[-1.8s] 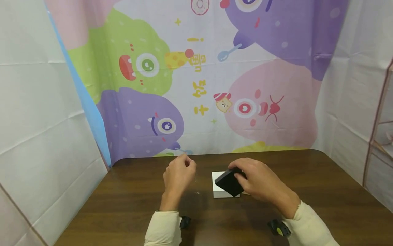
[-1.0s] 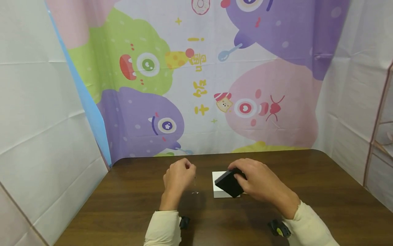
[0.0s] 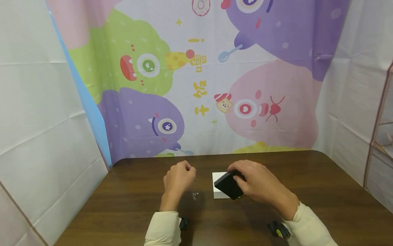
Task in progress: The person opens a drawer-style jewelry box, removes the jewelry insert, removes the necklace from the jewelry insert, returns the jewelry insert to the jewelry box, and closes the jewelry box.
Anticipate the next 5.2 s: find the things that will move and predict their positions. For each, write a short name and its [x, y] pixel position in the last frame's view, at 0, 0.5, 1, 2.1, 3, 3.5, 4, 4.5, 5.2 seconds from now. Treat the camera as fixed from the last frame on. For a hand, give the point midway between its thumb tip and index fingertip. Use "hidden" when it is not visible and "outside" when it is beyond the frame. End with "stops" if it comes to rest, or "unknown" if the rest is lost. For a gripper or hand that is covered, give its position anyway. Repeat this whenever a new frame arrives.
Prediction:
black jewelry insert: [230, 184] [230, 185] [230, 184] [231, 185] [236, 184] [236, 185] [236, 185] [238, 182] [240, 178]
left hand: [190, 168] [189, 169] [188, 170] [190, 172] [192, 174] [192, 174] [194, 177] stops

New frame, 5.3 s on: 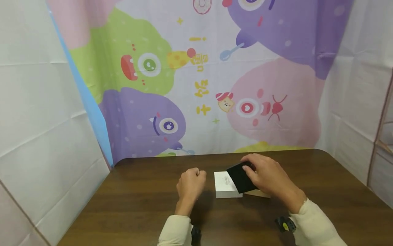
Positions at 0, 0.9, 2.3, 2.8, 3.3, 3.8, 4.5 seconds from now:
black jewelry insert: [243, 178] [249, 173] [257, 172] [257, 173] [257, 174] stops
right hand: [238, 162] [245, 158] [259, 155] [258, 159] [257, 161] stops

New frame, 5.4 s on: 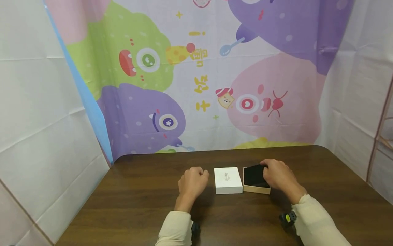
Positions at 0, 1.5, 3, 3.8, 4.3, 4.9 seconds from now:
left hand: [201, 173] [201, 173] [201, 173] [202, 174] [204, 174] [208, 179]
right hand: [258, 163] [257, 171] [257, 175] [257, 175] [256, 172] [257, 171]

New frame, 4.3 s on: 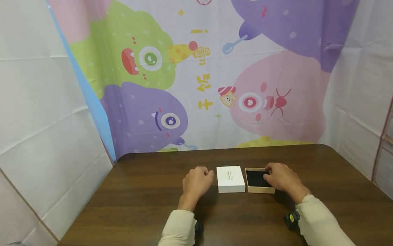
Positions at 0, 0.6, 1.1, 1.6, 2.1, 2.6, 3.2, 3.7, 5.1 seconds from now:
left hand: [207, 173] [210, 177] [213, 179] [216, 180] stops
right hand: [259, 171] [260, 170] [260, 170] [260, 170] [261, 170] [264, 169] [267, 174] [267, 175] [261, 172]

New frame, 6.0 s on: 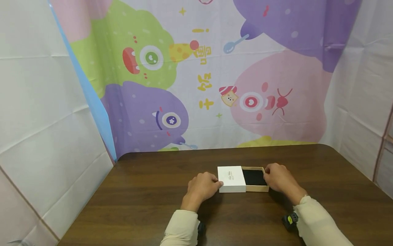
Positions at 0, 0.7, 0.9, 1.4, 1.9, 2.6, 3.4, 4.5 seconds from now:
black jewelry insert: [254, 178] [252, 177] [252, 177] [250, 177] [249, 176] [247, 176] [246, 176] [244, 175]
brown cardboard jewelry box drawer: [254, 180] [253, 179] [253, 179] [251, 179] [250, 179] [249, 179] [247, 179] [245, 179]
right hand: [260, 172] [257, 170] [257, 169] [254, 169] [251, 170] [248, 170] [245, 172] [242, 173]

